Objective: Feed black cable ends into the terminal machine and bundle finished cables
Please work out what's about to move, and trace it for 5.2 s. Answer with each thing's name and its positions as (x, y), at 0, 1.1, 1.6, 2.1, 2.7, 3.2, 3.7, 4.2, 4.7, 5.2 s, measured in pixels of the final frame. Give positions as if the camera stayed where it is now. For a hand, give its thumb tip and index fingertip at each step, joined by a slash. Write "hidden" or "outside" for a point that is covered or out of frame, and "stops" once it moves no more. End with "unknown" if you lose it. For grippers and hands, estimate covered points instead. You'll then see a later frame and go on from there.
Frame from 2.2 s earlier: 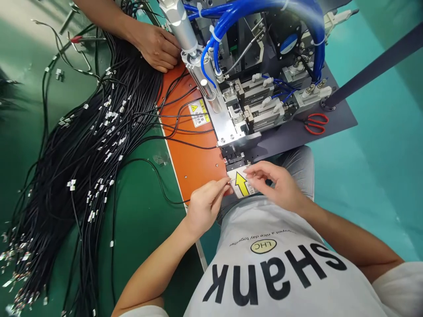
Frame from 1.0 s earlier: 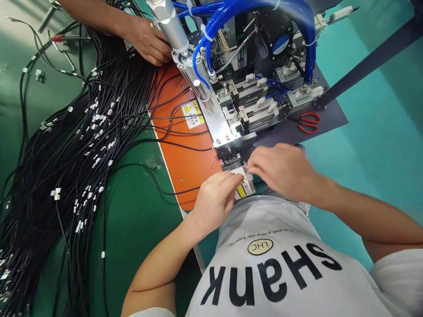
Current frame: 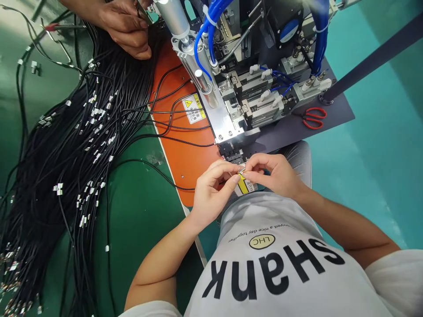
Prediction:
single black cable: (139, 160) (134, 162) (134, 163) (135, 164) (135, 164) (131, 165) (136, 160) (147, 147) (152, 144) (155, 144)
left hand: (241, 178)/(243, 171) (237, 174)/(236, 172) (239, 174)/(236, 171) (237, 172)/(237, 170) (236, 170)/(234, 172) (237, 172)/(236, 174) (241, 177)/(241, 175) (224, 160)/(231, 155) (223, 158)/(232, 151) (224, 158)/(232, 151)
right hand: (243, 176)/(247, 177) (244, 176)/(245, 177) (243, 172)/(245, 176) (240, 173)/(242, 178) (239, 174)/(241, 178) (241, 172)/(238, 171) (243, 171)/(245, 175) (240, 148)/(244, 152) stops

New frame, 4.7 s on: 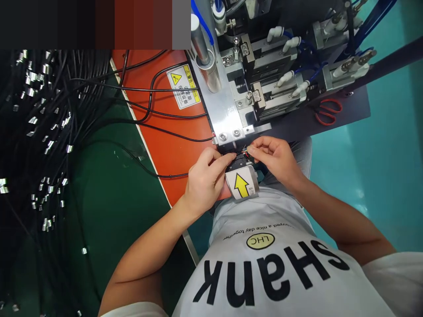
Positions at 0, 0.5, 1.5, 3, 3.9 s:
right hand: (246, 149)/(250, 153) (248, 149)/(251, 154) (250, 150)/(250, 151) (248, 146)/(248, 149) (252, 157)/(251, 160)

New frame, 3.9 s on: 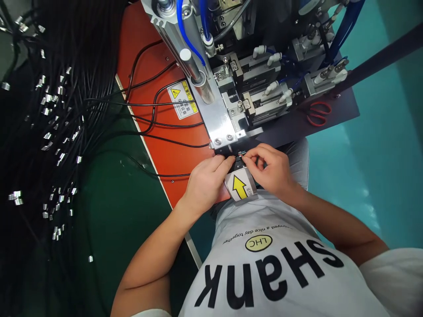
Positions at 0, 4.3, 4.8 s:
left hand: (225, 168)/(235, 158) outside outside
right hand: (246, 158)/(246, 161) outside outside

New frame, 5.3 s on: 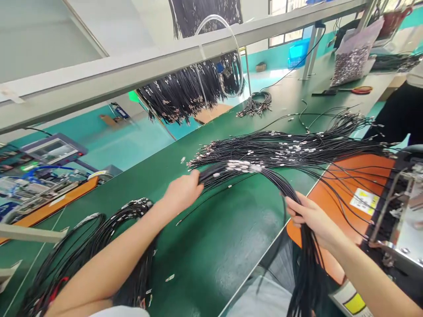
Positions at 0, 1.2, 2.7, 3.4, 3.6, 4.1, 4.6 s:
bundle of black cables with white labels: (246, 166) (255, 176) (265, 168) (269, 171) (270, 172) (264, 172) (273, 171)
left hand: (204, 185)/(200, 183) (236, 163)/(238, 160) (263, 173)/(271, 165) (269, 180)/(268, 175) (270, 178)/(270, 178) (281, 171)/(278, 166) (278, 196)/(281, 183)
right hand: (286, 199)/(285, 203) (282, 194)/(283, 198) (285, 194)/(280, 189) (292, 195)/(283, 192) (293, 195)/(285, 192) (286, 204)/(277, 196) (295, 205)/(286, 198)

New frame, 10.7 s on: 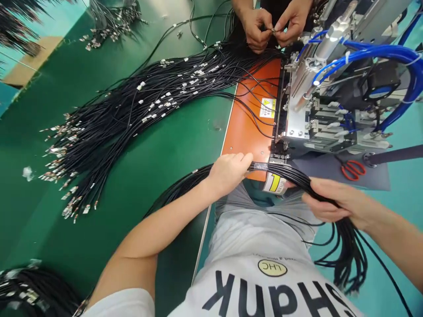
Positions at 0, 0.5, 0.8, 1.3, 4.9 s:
bundle of black cables with white labels: (251, 166) (248, 194) (252, 196) (260, 196) hidden
left hand: (250, 168)/(247, 163) (250, 208)/(243, 204) (264, 203)/(270, 199) (271, 203)/(265, 208) unknown

